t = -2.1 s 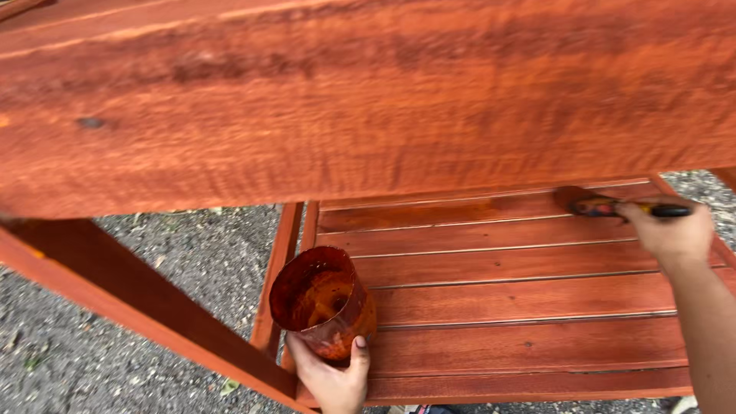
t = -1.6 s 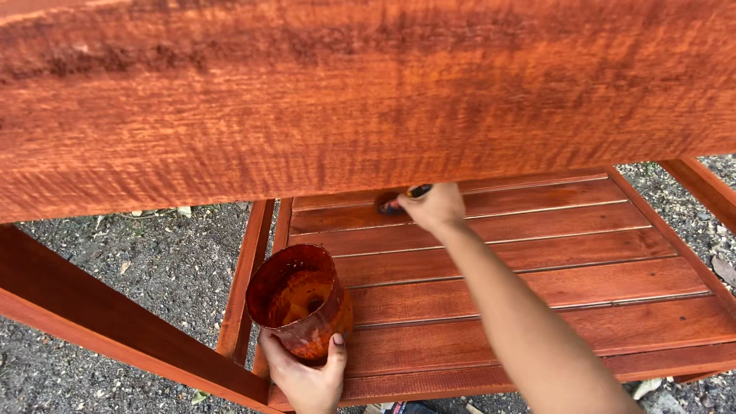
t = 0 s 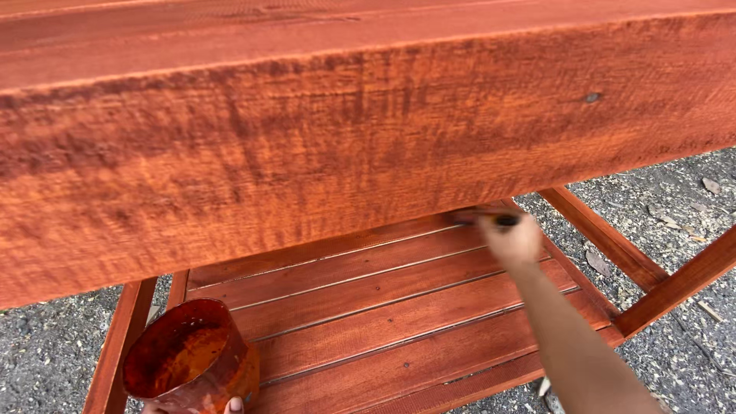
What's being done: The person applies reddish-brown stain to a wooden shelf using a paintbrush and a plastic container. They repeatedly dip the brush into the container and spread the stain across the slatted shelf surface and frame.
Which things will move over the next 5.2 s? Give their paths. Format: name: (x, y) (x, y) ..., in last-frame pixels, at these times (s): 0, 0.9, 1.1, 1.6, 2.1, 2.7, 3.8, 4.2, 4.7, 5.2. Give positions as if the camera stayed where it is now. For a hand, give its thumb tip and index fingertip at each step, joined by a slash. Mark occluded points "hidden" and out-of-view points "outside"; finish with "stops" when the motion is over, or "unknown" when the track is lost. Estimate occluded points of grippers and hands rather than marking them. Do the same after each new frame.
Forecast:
stained plastic container: (192, 361) (217, 361) (226, 356) (267, 363) (236, 346) (224, 360) (225, 396) (222, 379) (213, 353) (258, 301)
yellow and black paintbrush: (483, 217) (512, 251) (352, 300) (374, 341) (392, 274) (469, 249) (352, 265) (275, 264) (345, 270) (501, 231)
left hand: (237, 397)/(167, 376) (255, 396)/(178, 367) (253, 392)/(167, 362) (282, 387)/(207, 345) (249, 390)/(169, 355) (244, 394)/(156, 372) outside/(178, 396) (251, 413)/(174, 390) (252, 376)/(165, 377) (296, 327)/(215, 312)
right hand: (481, 219)/(488, 216) (511, 254)/(521, 250) (358, 311)/(359, 307) (368, 347)/(365, 330) (400, 268)/(406, 272) (465, 247)/(482, 251) (355, 272)/(354, 263) (276, 270)/(276, 263) (343, 278)/(341, 265) (506, 232)/(515, 230)

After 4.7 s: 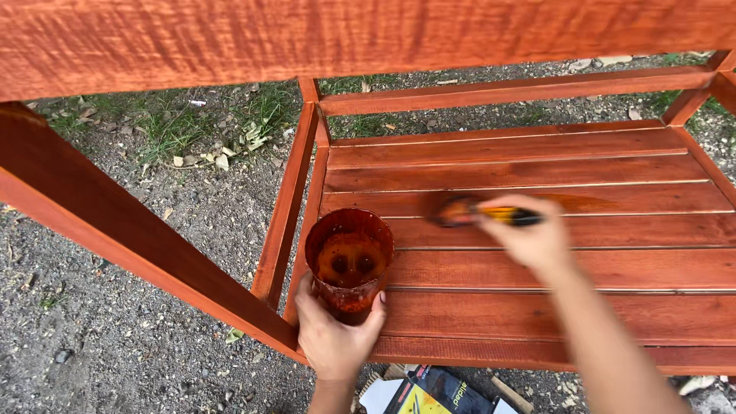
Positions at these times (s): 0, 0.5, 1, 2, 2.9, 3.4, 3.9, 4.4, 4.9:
stained plastic container: (348, 262) (397, 223) (399, 215) (392, 217) (421, 226) (477, 245) (514, 264) (543, 288) (570, 289)
yellow and black paintbrush: (483, 213) (711, 207) (633, 190) (719, 197) outside (643, 259) (702, 311) outside outside
left hand: (379, 292)/(308, 271) (430, 258)/(357, 224) (431, 250)/(364, 218) (428, 254)/(369, 237) (447, 266)/(384, 225) (505, 282)/(427, 247) (546, 310)/(472, 256) (586, 343)/(486, 267) (614, 350)/(508, 267)
right hand: (479, 221)/(479, 207) (721, 210)/outside (639, 192)/(663, 189) (722, 198)/outside outside (652, 289)/(660, 257) (726, 361)/(727, 316) outside outside

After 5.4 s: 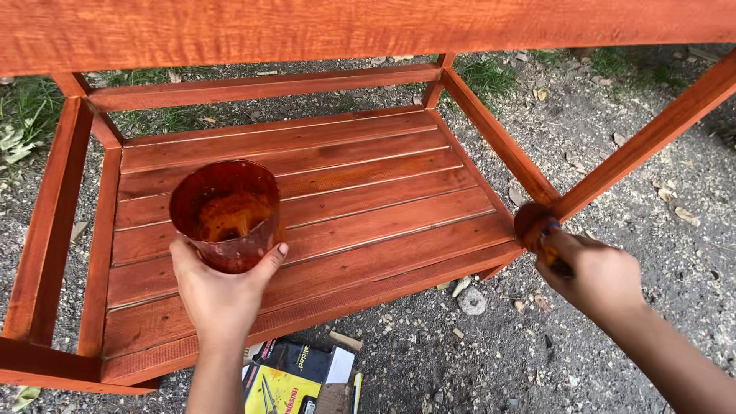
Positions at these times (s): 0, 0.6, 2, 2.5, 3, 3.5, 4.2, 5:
stained plastic container: (228, 216) (309, 227) (270, 228) (235, 231) (152, 210) (131, 204) (92, 163) (168, 173)
yellow and black paintbrush: (543, 239) (454, 296) (489, 215) (492, 186) (299, 222) (425, 181) (212, 217) (422, 200)
left hand: (285, 246)/(206, 225) (346, 261)/(279, 230) (312, 260)/(237, 234) (285, 261)/(201, 238) (212, 246)/(96, 232) (187, 242)/(75, 226) (159, 203)/(52, 177) (222, 210)/(129, 188)
right hand: (536, 260)/(547, 236) (467, 313)/(467, 300) (482, 215)/(499, 208) (481, 185)/(502, 181) (286, 219)/(305, 203) (417, 160)/(434, 166) (190, 208)/(197, 218) (421, 191)/(438, 193)

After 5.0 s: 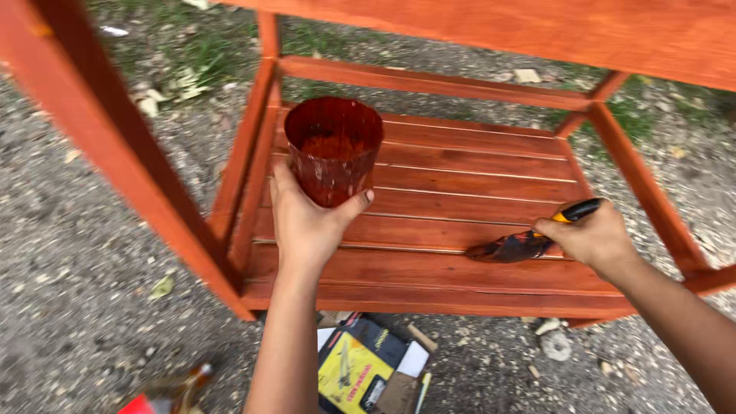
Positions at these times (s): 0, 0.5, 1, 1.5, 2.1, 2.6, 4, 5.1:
stained plastic container: (333, 151) (432, 200) (420, 202) (418, 200) (422, 196) (421, 204) (335, 182) (329, 158)
yellow and black paintbrush: (536, 236) (643, 249) (663, 283) (653, 273) (572, 318) (620, 294) (367, 309) (311, 268)
left hand: (367, 195)/(299, 155) (451, 250)/(397, 197) (442, 254)/(381, 197) (442, 251)/(380, 193) (446, 246)/(386, 192) (442, 254)/(385, 200) (356, 236)/(296, 186) (343, 220)/(281, 161)
right hand: (539, 227)/(556, 234) (640, 240)/(671, 241) (650, 276)/(676, 283) (647, 267)/(661, 263) (578, 325)/(576, 301) (609, 308)/(616, 289) (364, 327)/(358, 298) (298, 279)/(293, 263)

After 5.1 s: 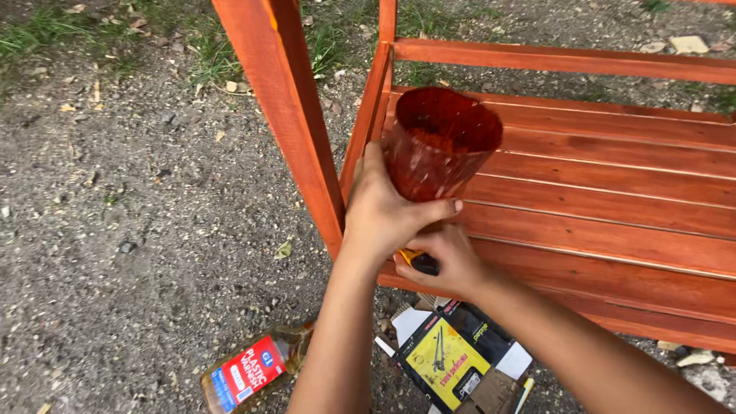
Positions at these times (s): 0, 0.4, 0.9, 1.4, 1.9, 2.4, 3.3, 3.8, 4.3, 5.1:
stained plastic container: (443, 143) (448, 129) (440, 139) (467, 186) (423, 175) (427, 192) (668, 273) outside outside (627, 175)
yellow and black paintbrush: (412, 255) (465, 311) (459, 296) outside (502, 242) (723, 279) outside outside outside outside
left hand: (452, 209)/(392, 146) (465, 193)/(396, 122) (460, 198)/(403, 136) (485, 242)/(433, 185) (456, 226)/(392, 182) (456, 234)/(391, 188) (673, 342)/(637, 256) (728, 347)/(716, 240) (699, 317)/outside (614, 229)/(570, 153)
right hand: (398, 265)/(394, 248) (473, 326)/(454, 307) (471, 315)/(452, 301) outside (504, 276)/(497, 250) (692, 291)/(705, 276) outside outside outside outside

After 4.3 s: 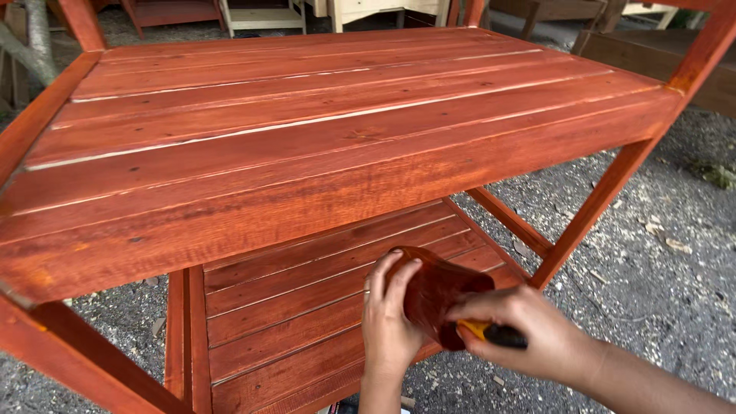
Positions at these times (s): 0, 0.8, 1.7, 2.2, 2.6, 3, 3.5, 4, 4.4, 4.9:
stained plastic container: (439, 294) (374, 241) (345, 250) (328, 254) (326, 254) (325, 251) (267, 298) (252, 312) stops
yellow and black paintbrush: (474, 325) (451, 210) (413, 180) (415, 173) (415, 178) (418, 175) (314, 216) (246, 227) (233, 224) (227, 229)
left hand: (434, 307)/(417, 256) (386, 276)/(338, 241) (365, 278)/(307, 250) (349, 284)/(291, 258) (349, 286)/(287, 259) (346, 282)/(287, 256) (298, 320)/(222, 316) (280, 327)/(199, 331) (266, 332)/(206, 333) (276, 334)/(203, 337)
right hand: (468, 340)/(447, 319) (467, 217)/(446, 212) (416, 184)/(415, 176) (411, 181)/(411, 171) (415, 185)/(416, 176) (414, 181)/(417, 174) (318, 207)/(321, 211) (246, 215)/(242, 220) (240, 218)/(235, 222) (228, 222)/(227, 220)

